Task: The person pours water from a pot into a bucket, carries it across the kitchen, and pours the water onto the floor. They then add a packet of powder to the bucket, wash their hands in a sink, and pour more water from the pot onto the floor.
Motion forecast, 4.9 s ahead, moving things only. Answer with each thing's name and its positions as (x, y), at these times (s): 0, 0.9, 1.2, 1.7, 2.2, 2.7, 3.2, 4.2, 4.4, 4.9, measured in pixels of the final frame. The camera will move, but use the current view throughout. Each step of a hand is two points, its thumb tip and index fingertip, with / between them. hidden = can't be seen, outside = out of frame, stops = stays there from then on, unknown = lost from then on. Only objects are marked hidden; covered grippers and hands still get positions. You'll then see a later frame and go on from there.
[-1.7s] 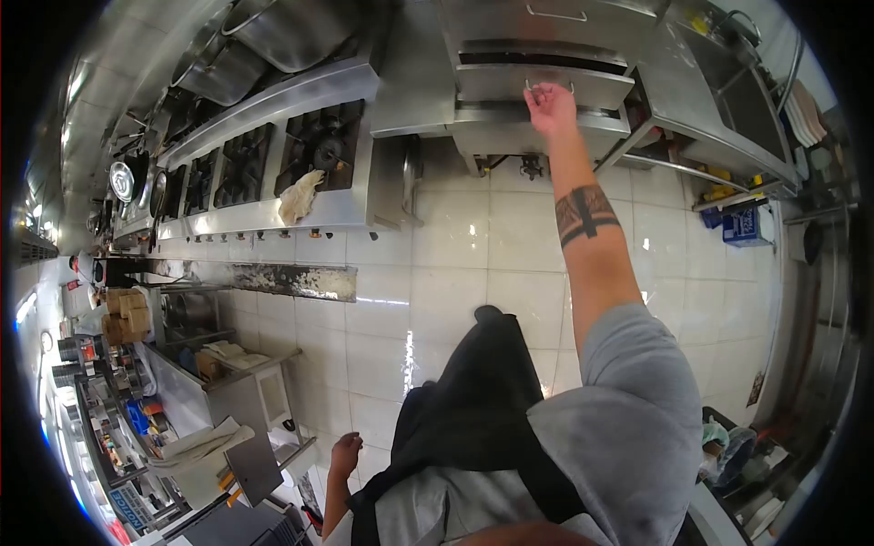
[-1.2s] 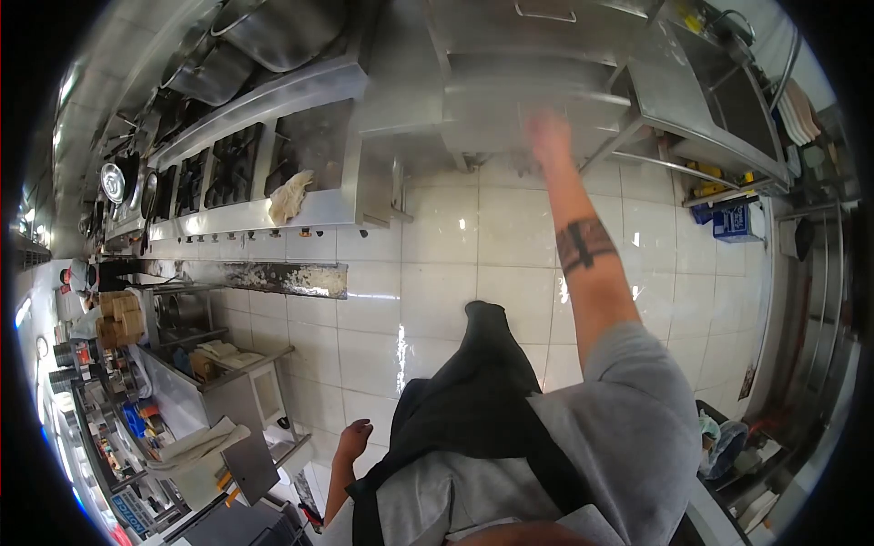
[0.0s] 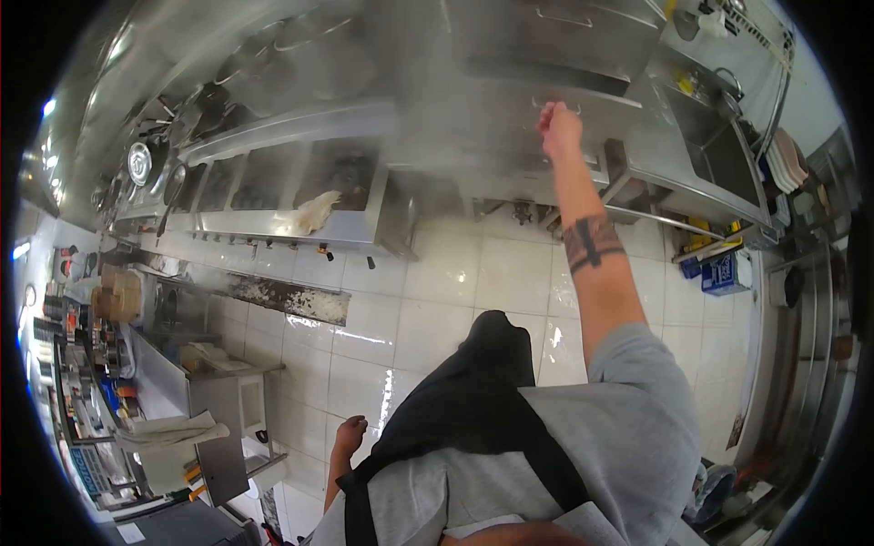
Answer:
steel steamer drawer: (552, 109) (535, 80) (535, 80) (535, 80) hidden hidden hidden hidden hidden hidden
steel steamer drawer: (560, 26) (567, 45) (549, 20) (482, 36) hidden hidden hidden hidden hidden hidden
left hand: (366, 422)/(364, 419) (378, 451)/(378, 450) (377, 459)/(378, 458) (395, 496)/(399, 495) (417, 535)/(423, 536) (369, 536)/(374, 535) outside outside outside outside
right hand: (560, 106)/(548, 106) (569, 35)/(558, 37) (554, 10)/(542, 20) (396, 374)/(401, 377) (317, 389)/(325, 392) (321, 428)/(324, 426) (250, 493)/(252, 488) (240, 535)/(241, 530) (225, 532)/(228, 529) (214, 502)/(216, 501)

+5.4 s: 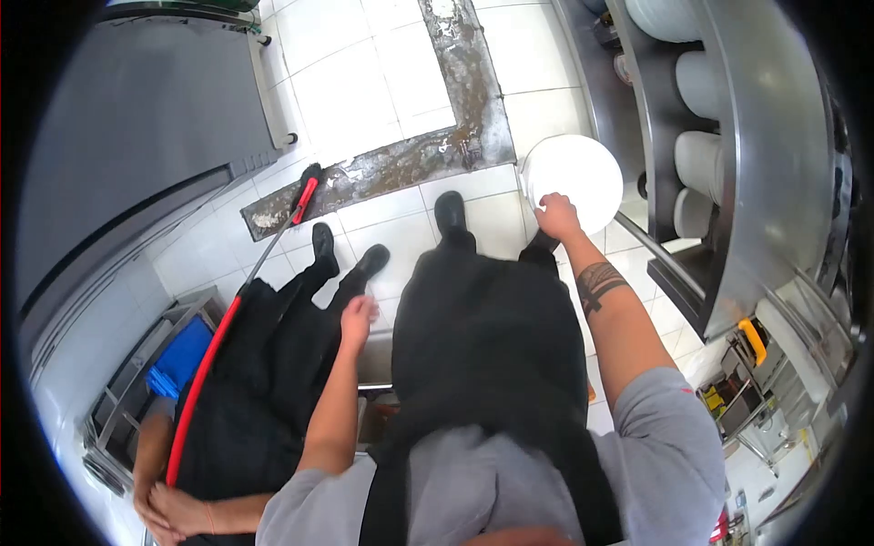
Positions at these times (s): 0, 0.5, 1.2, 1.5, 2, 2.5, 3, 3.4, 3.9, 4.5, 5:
white plastic bucket: (571, 186) (577, 187) (575, 186) (573, 186) (571, 177) (521, 61) outside outside outside outside outside
left hand: (372, 301)/(376, 302) (351, 334)/(355, 334) (342, 275)/(343, 275) (357, 207)/(354, 203) (342, 124)/(342, 126) (354, 7)/(354, 15) outside outside outside outside outside
right hand: (541, 211)/(548, 208) (537, 138)/(550, 131) (556, 197)/(559, 208) (587, 196)/(586, 198) (586, 165)/(584, 172) (508, 22)/(517, 33) outside outside outside unknown

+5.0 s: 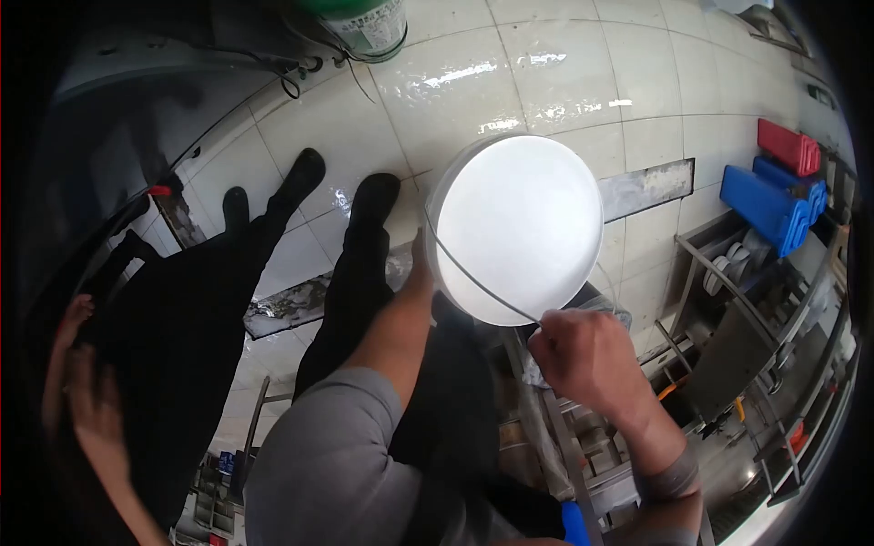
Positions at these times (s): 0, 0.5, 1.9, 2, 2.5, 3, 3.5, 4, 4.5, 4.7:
white plastic bucket: (513, 229) (493, 166) (503, 211) (496, 226) (482, 226) (600, 135) (729, 164) (670, 246) (602, 479) (610, 491)
left hand: (432, 225)/(449, 221) (439, 245)/(455, 251) (417, 248)/(424, 243) (409, 262)/(414, 256) (398, 277)/(406, 281) (562, 176)/(562, 192) (709, 246)/(698, 253) (480, 342)/(458, 300) (441, 492)/(432, 478) (478, 519)/(475, 509)
right hand: (546, 335)/(563, 337) (519, 207)/(531, 214) (521, 300)/(532, 309) (515, 322)/(525, 328) (529, 248)/(536, 252) (637, 116)/(638, 117) (761, 150)/(750, 147) (692, 335)/(675, 339) (625, 491)/(618, 485) (617, 495)/(610, 489)

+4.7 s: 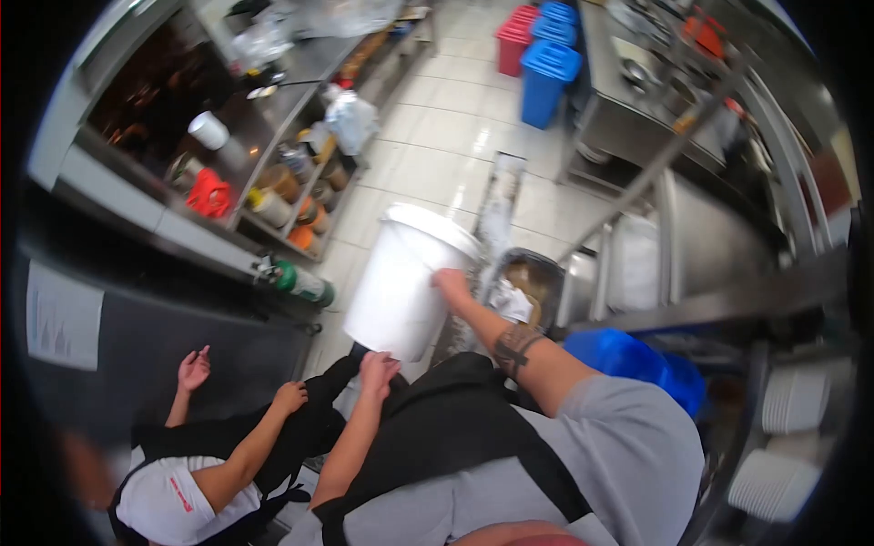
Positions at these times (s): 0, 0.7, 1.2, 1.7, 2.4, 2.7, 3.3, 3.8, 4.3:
white plastic bucket: (410, 283) (434, 317) (396, 338) (386, 380) (307, 445) (306, 492) outside outside hidden
left hand: (388, 353)/(386, 351) (367, 483)/(366, 483) (370, 504)/(372, 502) outside outside outside outside outside outside
right hand: (436, 281)/(434, 284) (423, 315)/(427, 316) (403, 323)/(407, 322) (378, 352)/(378, 358) (290, 425)/(295, 435) (242, 477)/(250, 480) (298, 545)/(304, 544) outside outside

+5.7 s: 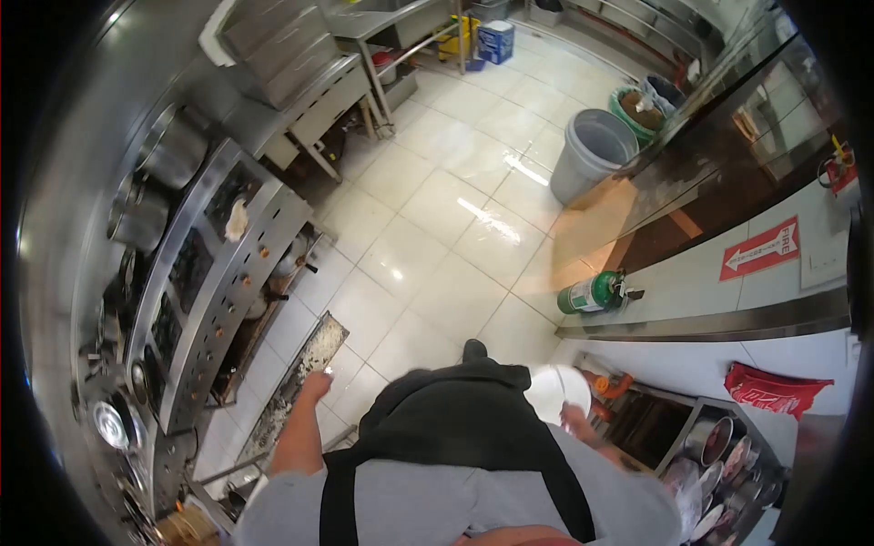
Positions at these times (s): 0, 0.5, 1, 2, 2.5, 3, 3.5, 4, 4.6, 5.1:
white plastic bucket: (557, 394) (543, 317) (531, 254) (496, 25) (481, 33) (500, 23) (519, 11) (538, 2) outside (531, 1)
left hand: (335, 382)/(332, 381) (344, 325)/(345, 329) (381, 123)/(380, 125) (506, 24)/(505, 28) (478, 25)/(474, 26) (501, 21)/(499, 22) (517, 9)/(515, 11) (536, 1)/(533, 2) outside (534, 0)/(532, 2)
right hand: (560, 405)/(559, 414) (565, 327)/(561, 340) (539, 264)/(542, 271) (525, 15)/(527, 19) (555, 123)/(555, 128) (622, 42)/(622, 46) (607, 45)/(608, 47) (619, 49)/(618, 51) outside (590, 4)/(591, 6)

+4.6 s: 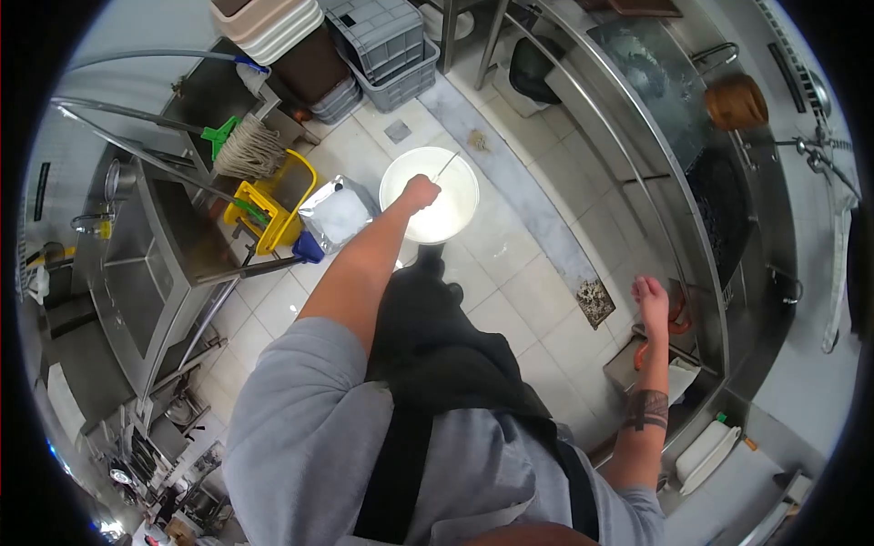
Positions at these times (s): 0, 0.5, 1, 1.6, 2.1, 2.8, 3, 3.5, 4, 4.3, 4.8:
white plastic bucket: (429, 195) (430, 148) (441, 131) (442, 133) (439, 146) (438, 148) (438, 144) (443, 141) (446, 139) stops
translucent plastic powder container: hidden hidden hidden hidden hidden hidden hidden hidden hidden (523, 93) (507, 104)
left hand: (438, 190)/(433, 196) (436, 151)/(432, 154) (436, 139)/(437, 141) (424, 140)/(426, 142) (414, 146)/(417, 148) (414, 144)/(416, 148) (415, 141)/(417, 146) (417, 136)/(419, 141) (417, 134)/(420, 139) (421, 129)/(421, 133) (431, 138)/(421, 125)
right hand: (640, 282)/(634, 285) (561, 262)/(559, 268) (524, 86)/(522, 90) (525, 93)/(530, 97) (522, 99)/(524, 102) (518, 94)/(520, 96) (518, 95)/(520, 96) (517, 93)/(519, 94) (522, 93)/(524, 93) (536, 96)/(539, 98) (522, 101)/(528, 105)

